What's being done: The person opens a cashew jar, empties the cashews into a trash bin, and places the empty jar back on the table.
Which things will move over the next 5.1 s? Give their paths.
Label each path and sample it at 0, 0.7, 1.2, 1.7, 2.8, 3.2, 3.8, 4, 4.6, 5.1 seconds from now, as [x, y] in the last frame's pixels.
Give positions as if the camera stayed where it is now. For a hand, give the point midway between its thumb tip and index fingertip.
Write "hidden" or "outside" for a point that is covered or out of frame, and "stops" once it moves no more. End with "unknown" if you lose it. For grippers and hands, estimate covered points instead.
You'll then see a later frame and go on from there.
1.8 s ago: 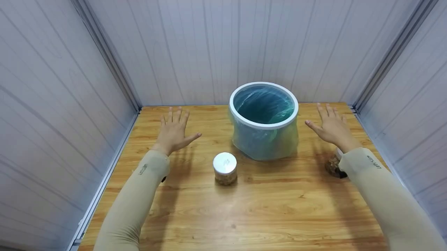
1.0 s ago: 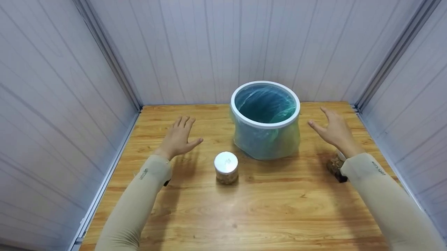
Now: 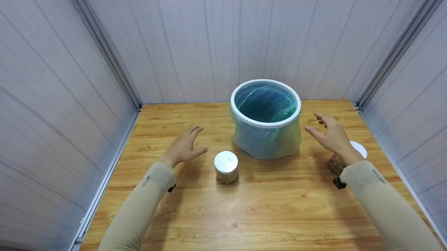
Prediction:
left hand: [204, 136] [204, 142] [204, 145] [206, 147] [209, 154] [210, 157] [212, 161] [212, 162] [215, 165] [217, 166]
right hand: [308, 119] [299, 125] [293, 130] [289, 133] [281, 141] [279, 142] [275, 146] [274, 146] [269, 149] [264, 151]

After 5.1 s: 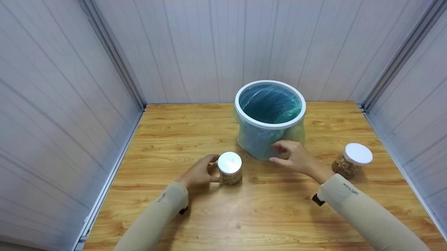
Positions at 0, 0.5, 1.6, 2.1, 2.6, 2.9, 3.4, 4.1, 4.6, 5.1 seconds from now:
clear plastic cashew jar: [230, 174] [230, 174] [230, 174] [230, 174] [231, 174] [231, 173] [228, 168] [224, 160] stops
white jar lid with printed logo: [230, 162] [230, 162] [230, 162] [230, 162] [230, 162] [232, 162] [229, 157] [227, 152] stops
left hand: [221, 167] [223, 167] [227, 169] [229, 168] [230, 168] [230, 167] [227, 163] [223, 157] stops
right hand: [268, 152] [264, 153] [254, 158] [250, 159] [248, 160] [247, 159] [244, 157] [242, 152] stops

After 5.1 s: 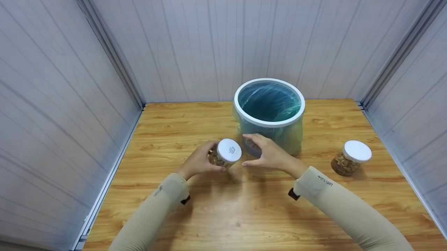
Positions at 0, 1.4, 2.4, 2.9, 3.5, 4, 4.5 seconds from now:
clear plastic cashew jar: [223, 155] [230, 157] stops
white jar lid with printed logo: [229, 150] [243, 153] [243, 150] stops
left hand: [223, 155] [231, 157] [235, 158] stops

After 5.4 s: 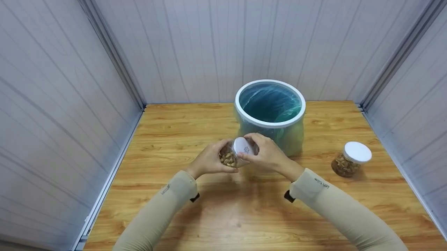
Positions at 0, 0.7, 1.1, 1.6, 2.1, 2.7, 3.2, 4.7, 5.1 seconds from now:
white jar lid with printed logo: [242, 149] [244, 156] [244, 159] [244, 155] [245, 157] [244, 155] [245, 155] [245, 157] [246, 159]
right hand: [238, 145] [239, 155] [239, 158] [237, 151] [238, 157] [236, 155] [238, 154] [236, 155] [237, 159]

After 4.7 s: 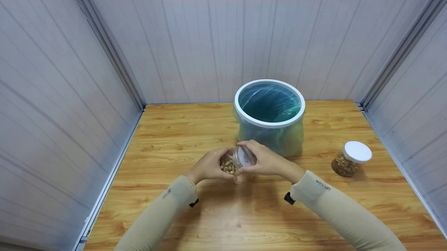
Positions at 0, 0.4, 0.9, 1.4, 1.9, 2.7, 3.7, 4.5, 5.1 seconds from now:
clear plastic cashew jar: [232, 161] [231, 162] [229, 161] [225, 159] stops
white jar lid with printed logo: [245, 157] [246, 159] [248, 159] [250, 159] [250, 161] [253, 168] [253, 179] stops
left hand: [234, 163] [234, 163] [230, 163] [226, 161] [222, 158] stops
right hand: [236, 156] [237, 159] [239, 158] [241, 159] [244, 161] [247, 168] [248, 180] stops

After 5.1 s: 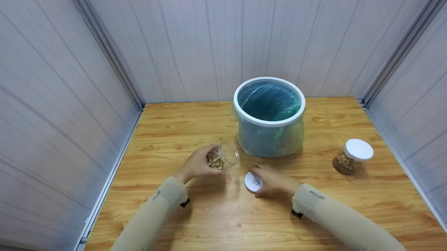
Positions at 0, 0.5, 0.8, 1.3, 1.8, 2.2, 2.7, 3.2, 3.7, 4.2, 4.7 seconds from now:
clear plastic cashew jar: [223, 157] [222, 156] [222, 154] [222, 151] [222, 151] [222, 151] [221, 150] [221, 148] [222, 145] [222, 142] [220, 137]
left hand: [221, 158] [221, 156] [221, 155] [221, 153] [222, 152] [222, 152] [222, 151] [221, 150] [221, 148] [223, 144] [220, 140]
right hand: [250, 181] [249, 178] [250, 176] [250, 168] [251, 159] [253, 151] [259, 141] [266, 132] [276, 124] [285, 117] [290, 109]

